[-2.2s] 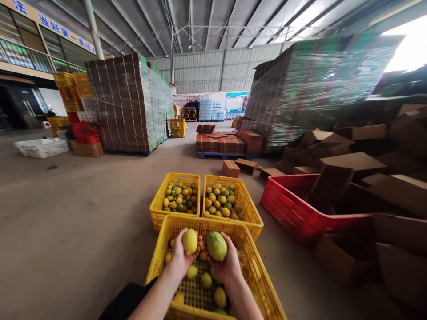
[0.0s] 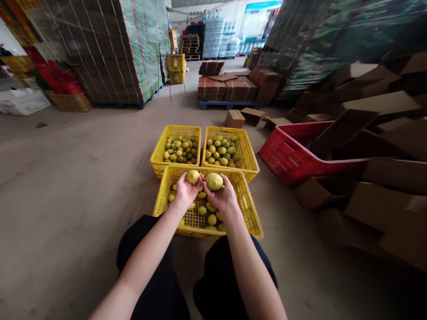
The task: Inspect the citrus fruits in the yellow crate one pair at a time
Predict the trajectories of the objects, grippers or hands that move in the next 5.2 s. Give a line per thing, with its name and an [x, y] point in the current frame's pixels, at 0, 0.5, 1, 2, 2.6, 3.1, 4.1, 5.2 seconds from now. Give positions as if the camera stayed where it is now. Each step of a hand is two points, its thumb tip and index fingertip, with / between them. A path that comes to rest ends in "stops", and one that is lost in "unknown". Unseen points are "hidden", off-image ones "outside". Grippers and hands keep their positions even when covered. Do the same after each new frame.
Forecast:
large round green lemon: [213, 181] [215, 180] [218, 174] [216, 173] [215, 180] [210, 182] stops
left hand: [188, 172]/[196, 169] [191, 169]/[190, 166] [203, 176]/[194, 163] [188, 166]/[194, 165] [184, 169]/[192, 166] [180, 168]/[188, 168] [182, 173]/[185, 174] [182, 175]/[189, 172]
right hand: [219, 174]/[212, 171] [220, 172]/[217, 173] [208, 179]/[221, 164] [220, 171]/[219, 167] [220, 169]/[215, 172] [215, 173]/[210, 174] [215, 177]/[210, 178] unknown

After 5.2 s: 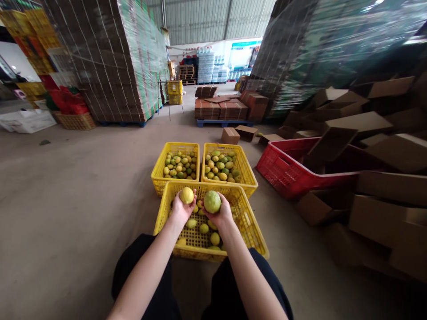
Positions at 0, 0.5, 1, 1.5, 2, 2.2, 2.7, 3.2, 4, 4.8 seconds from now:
small yellow lemon: [187, 195] [189, 194] [191, 196] [193, 198] [190, 189] [192, 187] [195, 188] [195, 187] [188, 194] [188, 195]
left hand: [183, 191]/[189, 188] [185, 190]/[193, 189] [187, 190]/[193, 191] [190, 191]/[197, 193] [190, 186]/[184, 182] [198, 189]/[189, 180] [202, 192]/[194, 180] [202, 192]/[192, 180] [184, 186]/[186, 179] [184, 187]/[186, 183]

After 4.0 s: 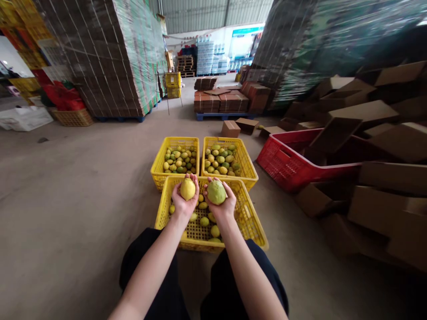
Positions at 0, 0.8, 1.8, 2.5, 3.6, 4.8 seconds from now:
left hand: [184, 181]/[186, 174] [183, 182]/[186, 178] [183, 181]/[188, 176] [183, 180]/[192, 176] [203, 193]/[195, 177] [187, 179]/[192, 176]
right hand: [222, 183]/[217, 179] [221, 183]/[216, 180] [220, 183]/[213, 178] [220, 182]/[213, 181] [205, 196]/[211, 180] [220, 181]/[212, 180]

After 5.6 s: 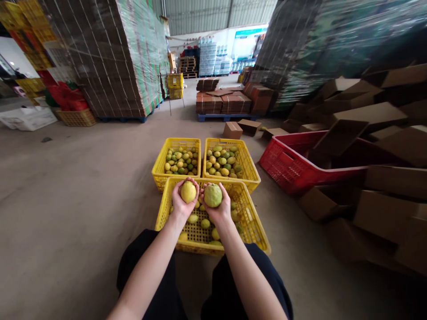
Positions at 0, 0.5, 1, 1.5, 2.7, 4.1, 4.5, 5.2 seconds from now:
small yellow lemon: [188, 191] [200, 222] [185, 195] hidden hidden hidden hidden hidden
large round green lemon: [213, 196] [229, 195] [251, 200] [241, 209] hidden hidden hidden hidden
pointed green-yellow lemon: [193, 219] [193, 219] [193, 219] [193, 219] [193, 219] [198, 191] [190, 202] [180, 190]
left hand: [185, 181]/[187, 178] [201, 211]/[208, 214] [183, 191]/[188, 196] [179, 235]/[176, 230] [167, 239]/[165, 234] [196, 188]/[197, 184] [186, 194]/[188, 194] [178, 182]/[181, 181]
right hand: [217, 184]/[211, 184] [234, 183]/[229, 183] [257, 189]/[250, 187] [244, 198]/[239, 197] unknown

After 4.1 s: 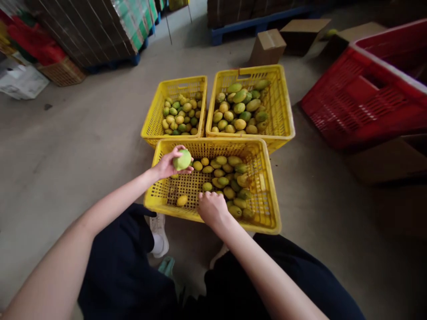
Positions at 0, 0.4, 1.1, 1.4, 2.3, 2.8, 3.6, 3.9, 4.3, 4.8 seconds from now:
pointed green-yellow lemon: [182, 160] [156, 186] [136, 166] [139, 166] [134, 169] [132, 171] [148, 186] [160, 172] [158, 162] [151, 174]
large yellow lemon: hidden hidden hidden hidden hidden [170, 189] [186, 180] [193, 171] [188, 164] [186, 167]
left hand: [181, 156]/[186, 149] [159, 170]/[162, 168] [147, 154]/[150, 152] [148, 155]/[152, 154] [143, 155]/[145, 153] [140, 150]/[144, 150] [161, 157]/[174, 167] [165, 143]/[170, 146] [159, 149]/[163, 145] [159, 148]/[163, 145]
right hand: [202, 201]/[201, 199] [199, 210]/[198, 206] unknown

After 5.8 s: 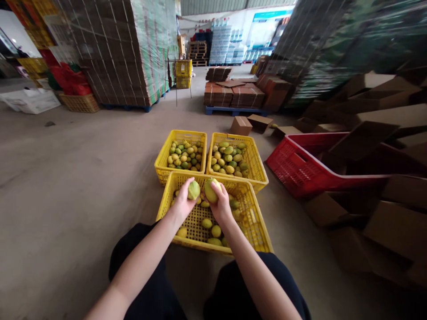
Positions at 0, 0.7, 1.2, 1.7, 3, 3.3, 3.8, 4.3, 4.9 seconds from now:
large yellow lemon: [211, 190] [211, 196] [212, 195] [212, 196] [214, 198] [213, 199] [214, 197] [213, 198] [214, 201]
left hand: [194, 178]/[193, 181] [187, 180]/[190, 182] [189, 178]/[191, 181] [193, 178]/[196, 178] [188, 177]/[193, 174] [190, 181]/[193, 179] [187, 182]/[193, 177] [186, 182]/[192, 177] [183, 183]/[188, 180]
right hand: [212, 183]/[213, 185] [213, 184]/[212, 188] [215, 185]/[212, 188] [215, 186]/[211, 188] [216, 187]/[214, 190] [216, 190]/[214, 190] stops

